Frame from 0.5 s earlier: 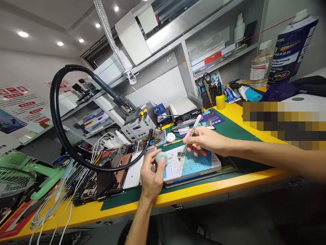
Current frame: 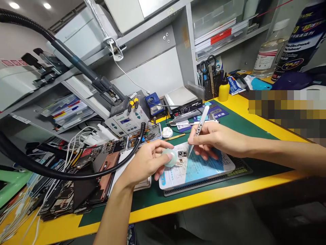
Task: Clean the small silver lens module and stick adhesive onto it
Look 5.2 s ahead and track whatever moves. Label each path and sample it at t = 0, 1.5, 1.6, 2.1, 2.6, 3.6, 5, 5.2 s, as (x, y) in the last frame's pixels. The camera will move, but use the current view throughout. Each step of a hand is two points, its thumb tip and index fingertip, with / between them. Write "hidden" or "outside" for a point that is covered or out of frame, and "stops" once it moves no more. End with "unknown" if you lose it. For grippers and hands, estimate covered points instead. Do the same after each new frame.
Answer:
metal tweezers: (199, 129) (201, 133) (200, 133) (202, 139) stops
left hand: (174, 155)/(173, 150) (174, 150)/(174, 149) (175, 150)/(174, 149) (177, 151)/(174, 149) (177, 153)/(175, 150) (172, 167)/(183, 152) (173, 166)/(180, 156) (172, 163)/(180, 155)
right hand: (186, 145)/(195, 147) (183, 152)/(190, 153) (183, 152)/(190, 153) (185, 155)/(187, 158) (185, 156)/(186, 159) (185, 156)/(185, 158) (185, 151)/(187, 156) (185, 151)/(188, 156)

